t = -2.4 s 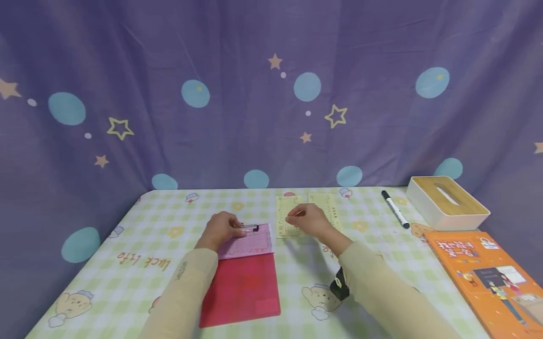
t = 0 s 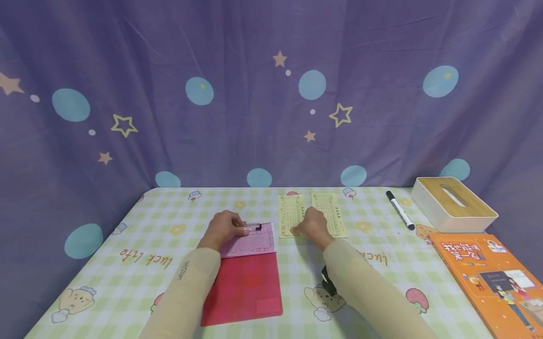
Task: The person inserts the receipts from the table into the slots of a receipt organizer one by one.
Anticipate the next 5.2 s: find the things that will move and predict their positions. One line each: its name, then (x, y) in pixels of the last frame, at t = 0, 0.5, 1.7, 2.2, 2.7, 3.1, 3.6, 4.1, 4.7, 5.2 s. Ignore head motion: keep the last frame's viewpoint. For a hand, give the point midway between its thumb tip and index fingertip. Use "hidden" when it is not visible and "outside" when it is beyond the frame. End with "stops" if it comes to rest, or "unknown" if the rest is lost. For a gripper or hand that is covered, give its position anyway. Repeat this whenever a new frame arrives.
yellow receipt: (292, 216) (292, 216) (292, 216) (294, 214) (293, 210) (288, 209) (293, 209) (282, 229) (254, 255) (248, 254)
right hand: (291, 228) (294, 222) (296, 227) (296, 229) (297, 231) (302, 218) (311, 206) (304, 220) (274, 243) (263, 247)

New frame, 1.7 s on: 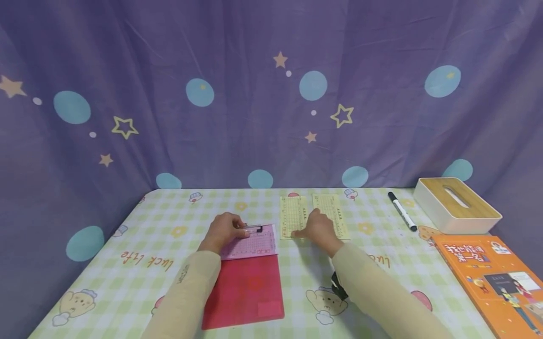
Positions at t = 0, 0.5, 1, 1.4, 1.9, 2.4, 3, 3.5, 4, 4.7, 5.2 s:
yellow receipt: (294, 217) (295, 216) (294, 211) (289, 210) (293, 210) (283, 231) (255, 257) (248, 256) (247, 253) (245, 254) (243, 250)
right hand: (297, 228) (297, 231) (299, 233) (303, 219) (312, 208) (305, 222) (275, 245) (264, 249) (263, 250) (259, 243) (258, 242)

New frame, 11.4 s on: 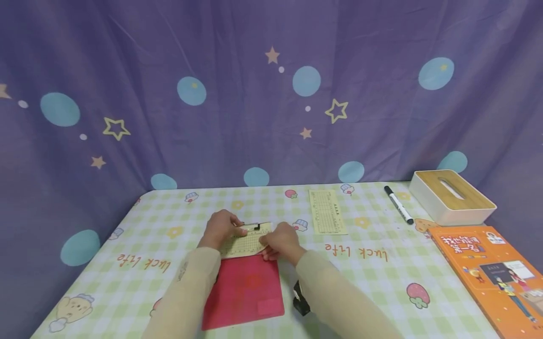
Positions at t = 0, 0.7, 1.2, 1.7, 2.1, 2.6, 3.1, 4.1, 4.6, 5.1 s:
yellow receipt: (327, 212) (327, 212) (327, 212) (327, 212) (327, 212) (327, 212) (325, 211) (325, 210) (325, 209) (312, 215)
right hand: (257, 242) (260, 240) (259, 239) (263, 245) (293, 231) (330, 222) (327, 227) (327, 227) (327, 229) (324, 222)

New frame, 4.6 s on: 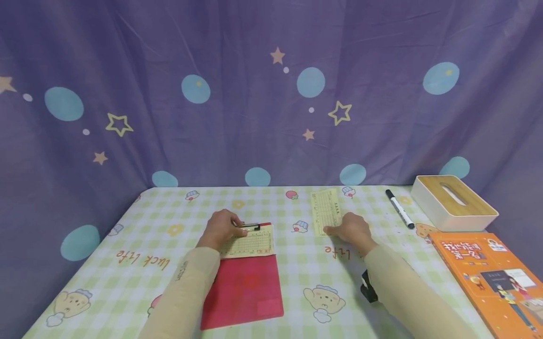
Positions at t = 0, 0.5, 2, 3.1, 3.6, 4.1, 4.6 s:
yellow receipt: (327, 211) (313, 216) (262, 258) (242, 252) (243, 250) (239, 250) (239, 246)
right hand: (328, 231) (325, 224) (279, 245) (251, 242) stops

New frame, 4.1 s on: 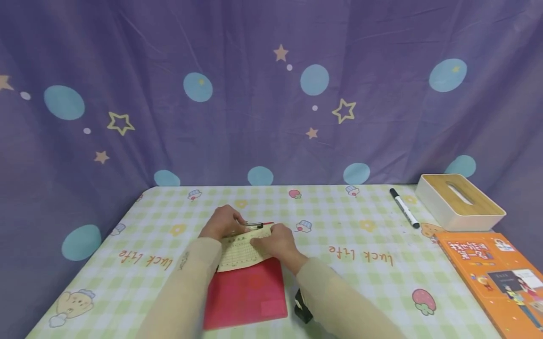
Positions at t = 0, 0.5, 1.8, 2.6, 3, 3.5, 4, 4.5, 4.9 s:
yellow receipt: (243, 250) (243, 246) (243, 243) (243, 243) (248, 243) (251, 242) (247, 243) stops
right hand: (253, 241) (255, 239) (256, 236) (256, 236) (262, 237) (272, 234) (253, 248) stops

